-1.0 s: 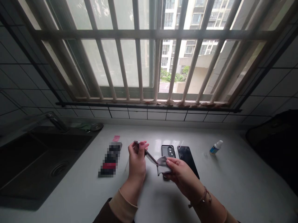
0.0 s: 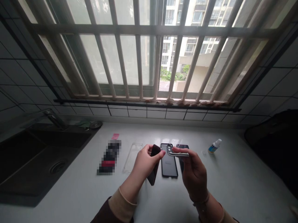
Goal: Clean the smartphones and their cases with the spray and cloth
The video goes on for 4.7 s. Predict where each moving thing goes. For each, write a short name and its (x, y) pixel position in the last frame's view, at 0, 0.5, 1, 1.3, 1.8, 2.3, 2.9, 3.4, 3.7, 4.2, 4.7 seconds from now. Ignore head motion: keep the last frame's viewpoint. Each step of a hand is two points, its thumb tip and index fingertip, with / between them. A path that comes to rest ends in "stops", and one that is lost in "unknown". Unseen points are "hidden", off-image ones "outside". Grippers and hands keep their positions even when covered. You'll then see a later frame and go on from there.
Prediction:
pink smartphone: (154, 165) (156, 159) (138, 155) (138, 155) (137, 160) (137, 158) (137, 157) (136, 158) (136, 157) (133, 157) (133, 157)
left hand: (165, 152)/(159, 151) (165, 145)/(155, 146) (148, 142)/(137, 142) (146, 141)/(134, 142) (144, 146)/(134, 146) (145, 143)/(134, 144) (143, 143)/(132, 143) (142, 145)/(132, 146) (143, 145)/(133, 147) (161, 151)/(154, 152) (159, 158)/(160, 154)
right hand: (185, 156)/(179, 152) (184, 154)/(179, 149) (184, 153)/(179, 148) (183, 153)/(178, 149) (182, 153)/(177, 149) (181, 153)/(176, 148) (181, 153)/(176, 148) (182, 153)/(176, 148) (182, 153)/(177, 148) (186, 150)/(181, 146) (183, 148)/(179, 146)

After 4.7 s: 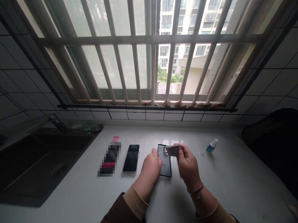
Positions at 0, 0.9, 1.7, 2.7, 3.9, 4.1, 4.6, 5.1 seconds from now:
grey cleaning cloth: (173, 151) hidden (170, 152) (164, 152) (165, 153) (173, 147) (175, 148) (160, 158)
black-rimmed phone case: (164, 161) (164, 161) (165, 169) (165, 174) (157, 157) (161, 164) (163, 170) (160, 164)
left hand: (157, 159)/(158, 155) (156, 146)/(170, 149) (163, 151)/(176, 158) (161, 151)/(175, 158) (152, 144)/(162, 147) (157, 147)/(170, 153) (161, 151)/(175, 160) (158, 149)/(168, 152)

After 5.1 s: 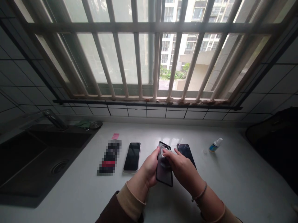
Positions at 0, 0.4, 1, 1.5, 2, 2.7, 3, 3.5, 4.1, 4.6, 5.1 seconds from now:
grey cleaning cloth: (163, 157) (158, 164) (178, 148) (173, 149) (168, 152) (177, 147) (168, 151) (162, 163) (164, 164) (173, 153) (178, 148)
black-rimmed phone case: (164, 165) (157, 156) (165, 160) (173, 168) (168, 161) (171, 166) (168, 162) (155, 150) (157, 154) (162, 156) (162, 162)
left hand: (161, 147)/(171, 151) (151, 142)/(164, 148) (162, 145)/(167, 145) (171, 152)/(169, 144) (165, 147)/(162, 141) (169, 150)/(169, 145) (166, 148)/(164, 143) (151, 138)/(151, 137) (157, 142)/(156, 140) (153, 140)/(156, 141) (155, 143)/(167, 146)
right hand: (170, 158)/(163, 156) (163, 170)/(156, 170) (183, 147)/(179, 146) (176, 153)/(173, 149) (171, 156)/(166, 154) (180, 150)/(177, 146) (172, 156)/(166, 152) (166, 164)/(162, 168) (169, 156)/(165, 159) (178, 148)/(174, 148) (183, 147)/(178, 146)

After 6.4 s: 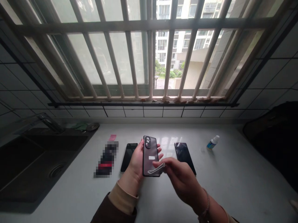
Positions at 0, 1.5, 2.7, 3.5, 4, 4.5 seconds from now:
grey cleaning cloth: (157, 170) (150, 175) (167, 158) (162, 161) (166, 155) (185, 155)
black-rimmed phone case: (151, 156) (143, 154) hidden (155, 158) (155, 159) (152, 157)
left hand: (146, 140)/(157, 143) (130, 139)/(141, 139) unknown
right hand: (164, 167)/(157, 166) (159, 178)/(149, 177) (169, 150)/(166, 152) (161, 155)/(160, 157) (169, 149)/(167, 152) (188, 151)/(186, 154)

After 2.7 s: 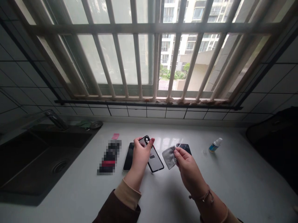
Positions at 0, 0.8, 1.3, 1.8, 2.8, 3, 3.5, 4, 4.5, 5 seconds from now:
grey cleaning cloth: (169, 157) (164, 160) (169, 154) (186, 156) (171, 159) (173, 155) (184, 147) (166, 150) (157, 162) (167, 161)
dark grey smartphone: (186, 152) (186, 152) (186, 152) (186, 152) (170, 162) (169, 164) (177, 175) (173, 174) (160, 159) (155, 154)
right hand: (172, 150)/(169, 152) (164, 154)/(162, 157) (172, 149)/(169, 152) (190, 152)/(188, 155) (173, 151)/(171, 155) (178, 150)/(174, 151) (189, 144)/(186, 144) (171, 156)/(164, 153) (165, 169)/(156, 166) (173, 157)/(166, 155)

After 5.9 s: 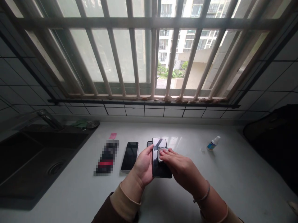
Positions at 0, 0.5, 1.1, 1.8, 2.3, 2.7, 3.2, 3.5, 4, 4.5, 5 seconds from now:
grey cleaning cloth: (161, 155) (156, 169) (185, 144) (153, 168) (151, 184) (176, 148) (172, 144) (158, 157) (160, 174) (182, 146) (164, 152)
dark grey smartphone: (162, 158) (155, 153) (163, 165) (158, 157) (157, 157) (157, 157) (165, 166) (156, 156) (150, 152) (168, 163) (166, 161)
left hand: (157, 144)/(169, 144) (150, 142)/(160, 142) (158, 146)/(173, 152) (149, 141)/(163, 147) unknown
right hand: (168, 162)/(158, 159) (164, 174)/(154, 174) (190, 142)/(186, 139) (159, 176)/(151, 176) (161, 183)/(152, 183) (184, 146)/(179, 143) (177, 153)/(172, 145) (166, 166)/(157, 160) (169, 169)/(162, 165) (189, 147)/(185, 141) (169, 158)/(161, 153)

